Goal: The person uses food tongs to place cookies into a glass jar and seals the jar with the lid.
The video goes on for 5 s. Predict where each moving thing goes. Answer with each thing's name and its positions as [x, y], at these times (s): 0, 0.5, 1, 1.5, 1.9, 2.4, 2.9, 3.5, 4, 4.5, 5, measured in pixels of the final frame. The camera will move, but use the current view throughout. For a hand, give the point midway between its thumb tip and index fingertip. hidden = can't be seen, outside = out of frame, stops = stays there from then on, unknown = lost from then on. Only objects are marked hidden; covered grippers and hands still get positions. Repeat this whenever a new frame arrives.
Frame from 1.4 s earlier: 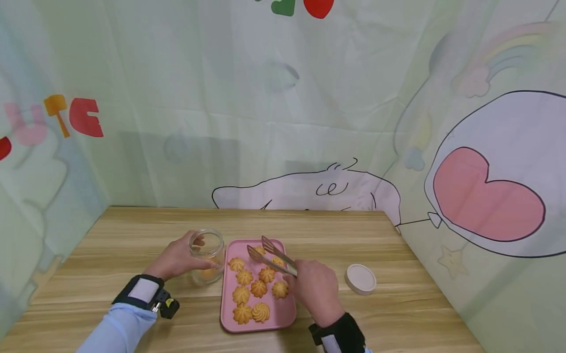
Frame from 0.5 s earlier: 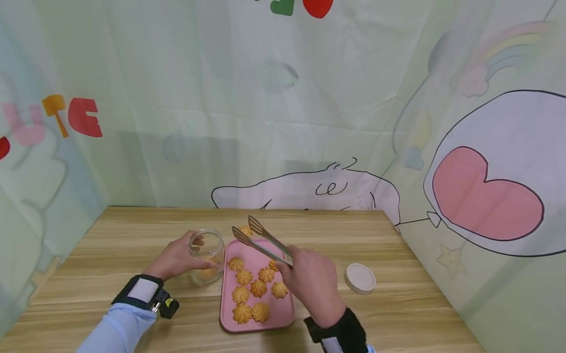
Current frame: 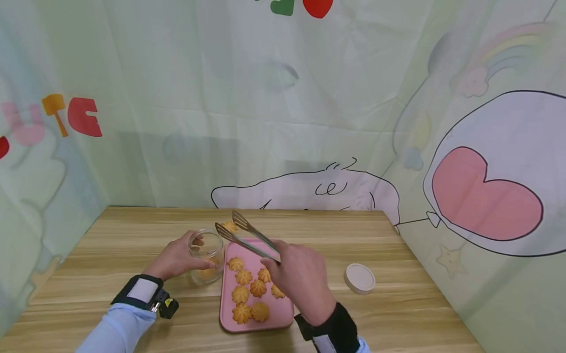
metal food tongs: [253, 242] [238, 245] [236, 245] [249, 241] [261, 242] [278, 252] [291, 265] [291, 266] [288, 266] stops
golden swirl cookie: [229, 227] [210, 232] hidden hidden hidden hidden hidden hidden hidden hidden hidden
golden swirl cookie: [276, 264] [276, 264] [276, 264] [276, 264] [276, 264] [276, 264] [276, 264] [274, 261] [272, 257] [271, 256] [270, 253]
right hand: [274, 252] [258, 254] [258, 257] [270, 251] [280, 255] [295, 269] [308, 282] stops

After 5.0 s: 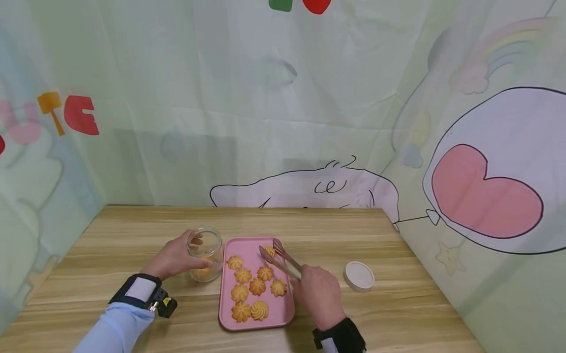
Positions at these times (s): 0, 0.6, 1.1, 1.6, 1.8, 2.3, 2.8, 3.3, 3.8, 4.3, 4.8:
metal food tongs: [285, 263] [284, 262] [283, 256] [277, 248] [272, 244] [256, 241] [238, 243] [246, 238] [258, 241] [259, 254] [253, 265]
golden swirl cookie: [269, 252] [267, 251] [263, 245] [257, 235] [251, 231] [231, 226] [211, 229] hidden hidden hidden hidden
right hand: [303, 280] [302, 277] [300, 273] [296, 264] [292, 260] [276, 251] [261, 257] [270, 250] [278, 254] [280, 272] [277, 281]

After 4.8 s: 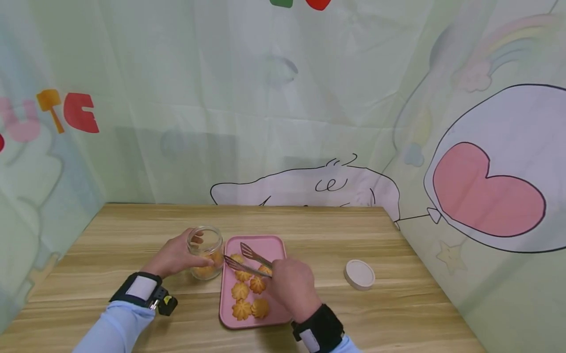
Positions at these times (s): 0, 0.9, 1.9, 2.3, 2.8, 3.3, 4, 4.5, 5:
metal food tongs: [254, 264] [263, 260] [258, 263] [264, 256] [266, 242] [262, 237] [245, 235] [238, 241] [250, 237]
golden swirl cookie: [236, 260] [247, 254] [241, 257] [244, 249] [245, 234] [239, 224] [220, 224] [212, 228] hidden
right hand: [278, 279] [283, 278] [278, 280] [284, 273] [286, 261] [282, 248] [267, 249] [262, 253] [271, 249]

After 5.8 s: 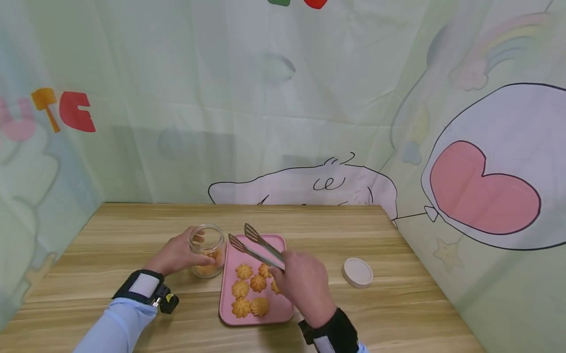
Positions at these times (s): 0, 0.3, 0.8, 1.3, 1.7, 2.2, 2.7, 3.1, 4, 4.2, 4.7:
metal food tongs: [263, 250] [263, 264] [263, 268] [264, 266] [263, 266] [263, 266] [263, 265] [265, 262] [262, 262] [265, 260] [269, 253]
golden swirl cookie: [244, 272] [244, 272] [247, 263] [247, 260] [247, 259] [246, 258] [245, 258] [245, 254] [244, 254] [246, 252] [247, 240]
right hand: [283, 269] [284, 282] [284, 284] [283, 284] [283, 284] [282, 282] [282, 281] [284, 280] [282, 279] [283, 278] [288, 266]

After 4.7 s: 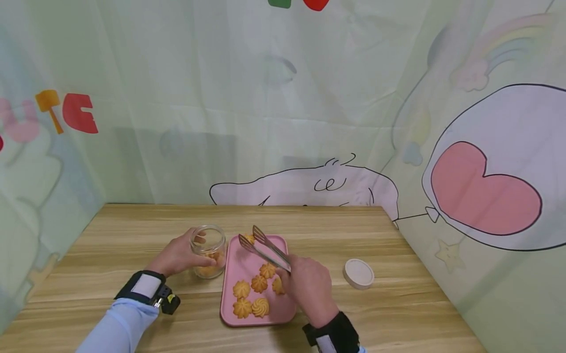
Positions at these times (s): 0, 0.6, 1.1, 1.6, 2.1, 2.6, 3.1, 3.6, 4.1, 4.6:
metal food tongs: [270, 253] [262, 237] [246, 235] [238, 242] [248, 238] [258, 239] [272, 256] [287, 274] [280, 270] [279, 270]
golden swirl cookie: [249, 240] [238, 224] [220, 221] [211, 230] hidden hidden hidden hidden hidden hidden
right hand: [289, 266] [281, 250] [268, 249] [262, 255] [270, 251] [278, 254] [291, 272] [305, 293] [298, 287] [298, 288]

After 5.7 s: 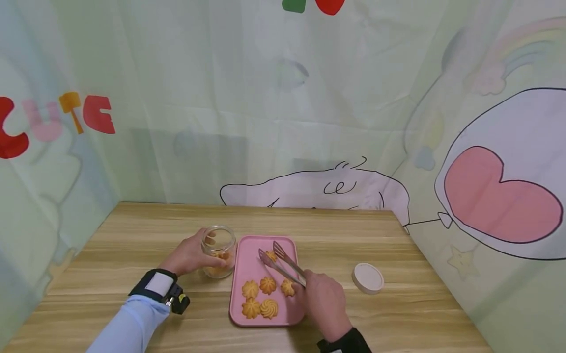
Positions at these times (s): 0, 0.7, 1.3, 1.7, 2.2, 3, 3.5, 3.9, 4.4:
metal food tongs: [287, 267] [286, 254] [274, 241] [263, 236] [248, 238] [247, 238] [262, 237] [273, 247] [283, 271]
golden swirl cookie: [270, 257] [267, 243] [253, 226] [240, 224] [225, 226] hidden hidden hidden hidden
right hand: [305, 284] [303, 270] [292, 253] [282, 249] [270, 251] [269, 251] [280, 250] [291, 266] [300, 290]

